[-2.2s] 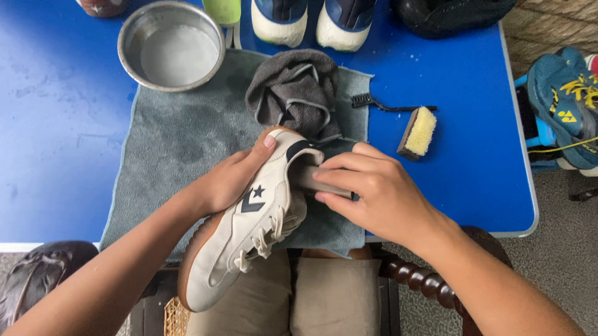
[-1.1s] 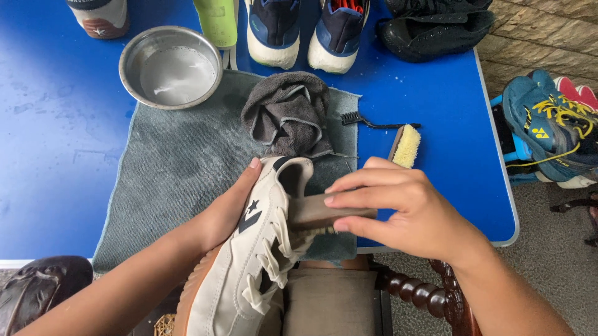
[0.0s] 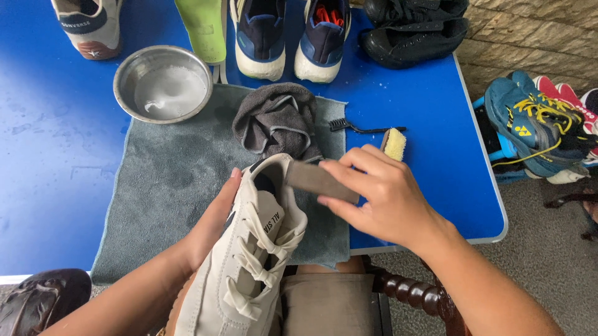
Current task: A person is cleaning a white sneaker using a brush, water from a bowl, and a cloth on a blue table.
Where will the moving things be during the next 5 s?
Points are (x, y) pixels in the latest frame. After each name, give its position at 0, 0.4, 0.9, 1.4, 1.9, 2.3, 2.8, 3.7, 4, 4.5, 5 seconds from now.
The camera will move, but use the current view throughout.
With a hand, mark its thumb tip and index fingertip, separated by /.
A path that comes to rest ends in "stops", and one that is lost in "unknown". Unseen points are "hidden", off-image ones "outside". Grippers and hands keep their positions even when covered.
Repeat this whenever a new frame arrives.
white Converse sneaker with gum sole: (246, 250) (248, 256) (244, 255) (239, 254) (242, 236) (248, 231) (243, 228) (253, 234) (247, 231) (250, 238) (230, 217)
wooden block shoe brush: (321, 182) (320, 187) (316, 206) (310, 224) (309, 233) (311, 201) (324, 194) (306, 215) (299, 228) (308, 250) (330, 201)
left hand: (241, 169)/(277, 195) (242, 172)/(289, 194) (249, 172)/(286, 206) (255, 172)/(263, 200) (254, 170)/(267, 169) (248, 166)/(267, 155) (239, 163)/(250, 179) (262, 167)/(272, 168) (243, 170)/(254, 177) (255, 175)/(272, 169) (170, 167)/(221, 137)
right hand: (322, 197)/(322, 167) (321, 201)/(317, 172) (319, 226)/(309, 194) (306, 244)/(304, 218) (307, 253)/(304, 225) (310, 217)/(313, 190) (324, 206)/(326, 186) (311, 226)/(308, 207) (307, 245)/(304, 227) (315, 266)/(314, 245) (328, 215)/(338, 178)

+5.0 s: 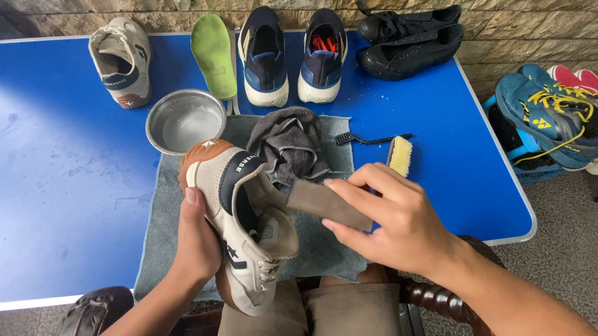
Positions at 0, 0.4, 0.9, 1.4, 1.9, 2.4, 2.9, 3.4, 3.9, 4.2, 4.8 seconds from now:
white Converse sneaker with gum sole: (243, 227) (241, 235) (261, 250) (256, 241) (226, 220) (197, 203) (244, 243) (243, 259) (255, 265) (247, 262) (250, 274)
wooden block shoe brush: (329, 205) (319, 226) (332, 165) (305, 210) (305, 210) (305, 210) hidden hidden hidden hidden hidden
dark gray cloth: (288, 144) (288, 144) (288, 144) (288, 144) (280, 145) (273, 137) (265, 167) (290, 162) (300, 182) (302, 195) (289, 185)
left hand: (190, 187)/(232, 160) (185, 187)/(225, 156) (228, 194)/(277, 203) (212, 180)/(240, 186) (144, 177)/(185, 150) (93, 165)/(161, 153) (203, 162)/(236, 142) (244, 178)/(260, 233) (254, 186)/(281, 210) (249, 180)/(278, 210) (263, 194)/(287, 223)
right hand: (327, 218)/(330, 183) (315, 246)/(313, 212) (333, 171)/(329, 149) (318, 177)/(318, 165) (285, 186)/(293, 156) (269, 165)/(268, 163) (265, 197)/(259, 199) (317, 223)/(298, 231) (325, 266)/(304, 278) (338, 234)/(331, 232) (299, 292)/(305, 286)

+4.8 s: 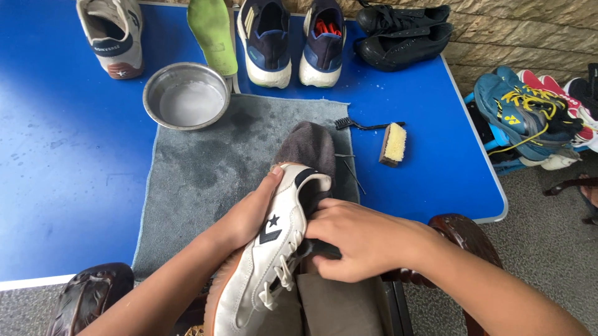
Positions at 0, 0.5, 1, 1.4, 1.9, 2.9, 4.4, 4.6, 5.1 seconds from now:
white Converse sneaker with gum sole: (264, 247) (274, 250) (283, 250) (283, 235) (302, 261) (287, 228) (230, 193) (255, 197) (265, 194)
dark gray cloth: (308, 159) (315, 157) (324, 157) (334, 162) (327, 164) stops
left hand: (280, 167)/(298, 199) (288, 168)/(301, 204) (294, 172)/(305, 209) (294, 162)/(298, 171) (284, 198)/(323, 208) (250, 166)/(284, 161) (192, 233)/(199, 168) (199, 232)/(191, 180) (194, 212)/(215, 167)
right hand: (319, 260)/(323, 255) (328, 255)/(318, 252) (346, 255)/(334, 266) (370, 188)/(359, 179) (352, 246)/(365, 198) (366, 261)/(358, 256) (345, 233)/(341, 187) (322, 264)/(331, 181) (311, 269)/(329, 184)

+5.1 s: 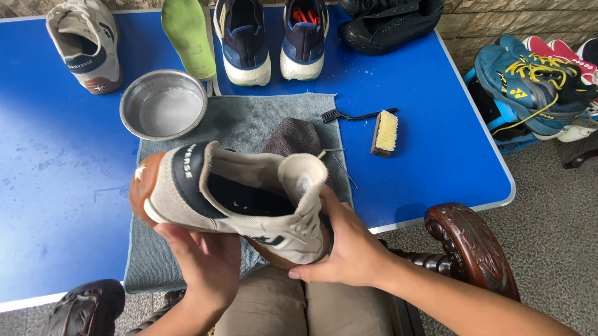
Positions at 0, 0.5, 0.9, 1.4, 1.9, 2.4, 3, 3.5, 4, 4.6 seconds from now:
white Converse sneaker with gum sole: (238, 201) (277, 177) (281, 210) (241, 146) (208, 140) (234, 163) (243, 166) (233, 178) (236, 171) (238, 180)
wooden block shoe brush: hidden hidden hidden (277, 209) (277, 209) (280, 191) (262, 175) (82, 96) (56, 74) (64, 84)
dark gray cloth: (293, 140) (293, 140) (293, 140) (293, 140) (347, 131) (323, 132) stops
left hand: (159, 229)/(187, 176) (148, 143)/(243, 138) (204, 159)/(267, 192) (192, 148)/(243, 175) (166, 147)/(215, 157) (204, 154)/(227, 177) (212, 171)/(241, 193) (198, 175)/(236, 186) (196, 176)/(233, 185) (202, 178)/(238, 186)
right hand: (293, 275)/(308, 184) (339, 206)/(380, 126) (333, 208)/(356, 142) (338, 193)/(347, 149) (405, 115)/(406, 92) (296, 190)/(298, 175) (329, 187)/(320, 156) (168, 99)/(158, 89) (161, 79)/(146, 57) (163, 88)/(152, 64)

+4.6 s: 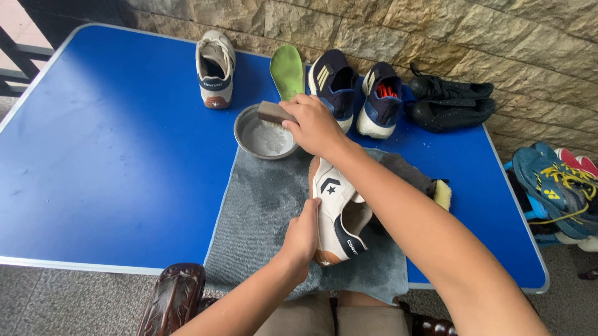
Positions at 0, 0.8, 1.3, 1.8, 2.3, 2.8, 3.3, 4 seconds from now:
white Converse sneaker with gum sole: (336, 210) (341, 210) (342, 209) (344, 209) (342, 208) (339, 207) (341, 204) (348, 203)
wooden block shoe brush: (278, 114) (308, 102) (487, 172) (417, 217) (414, 230) (421, 228) (444, 221) (465, 238)
left hand: (314, 201)/(329, 215) (316, 205)/(332, 219) (324, 198)/(321, 221) (330, 197)/(326, 230) (323, 201)/(325, 234) (324, 201)/(323, 224) (322, 199)/(328, 223) (326, 202)/(334, 231)
right hand: (284, 122)/(280, 102) (302, 118)/(304, 95) (423, 165)/(411, 139) (386, 238)/(379, 222) (372, 252)/(375, 231) (376, 250)/(380, 230) (387, 239)/(393, 222) (394, 246)/(400, 229)

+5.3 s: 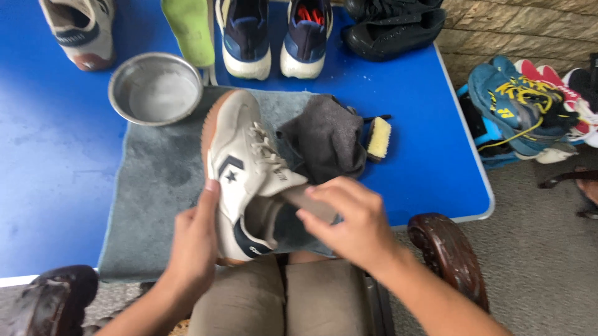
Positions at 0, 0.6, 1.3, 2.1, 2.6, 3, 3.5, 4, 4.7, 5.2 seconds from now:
white Converse sneaker with gum sole: (246, 175) (240, 182) (237, 174) (250, 177) (248, 172) (245, 176) (245, 186) (252, 188) (265, 188) (263, 151)
wooden block shoe brush: (310, 203) (290, 228) (296, 209) (305, 207) (290, 227) (310, 198) (309, 207) (305, 230) (294, 234) (288, 191)
left hand: (215, 183)/(244, 209) (193, 178)/(236, 192) (196, 183)/(233, 178) (213, 188)/(243, 174) (221, 188)/(248, 182) (216, 191)/(244, 184) (216, 196)/(243, 189) (226, 197)/(254, 200) (257, 165)/(277, 182) (247, 145)/(255, 186)
right hand: (302, 211)/(308, 196) (302, 208)/(308, 197) (297, 228)/(302, 212) (307, 225)/(314, 202) (292, 241)/(295, 220) (311, 212)/(316, 192) (309, 225)/(310, 202) (293, 237)/(293, 218) (309, 210)/(312, 198) (279, 192)/(278, 184)

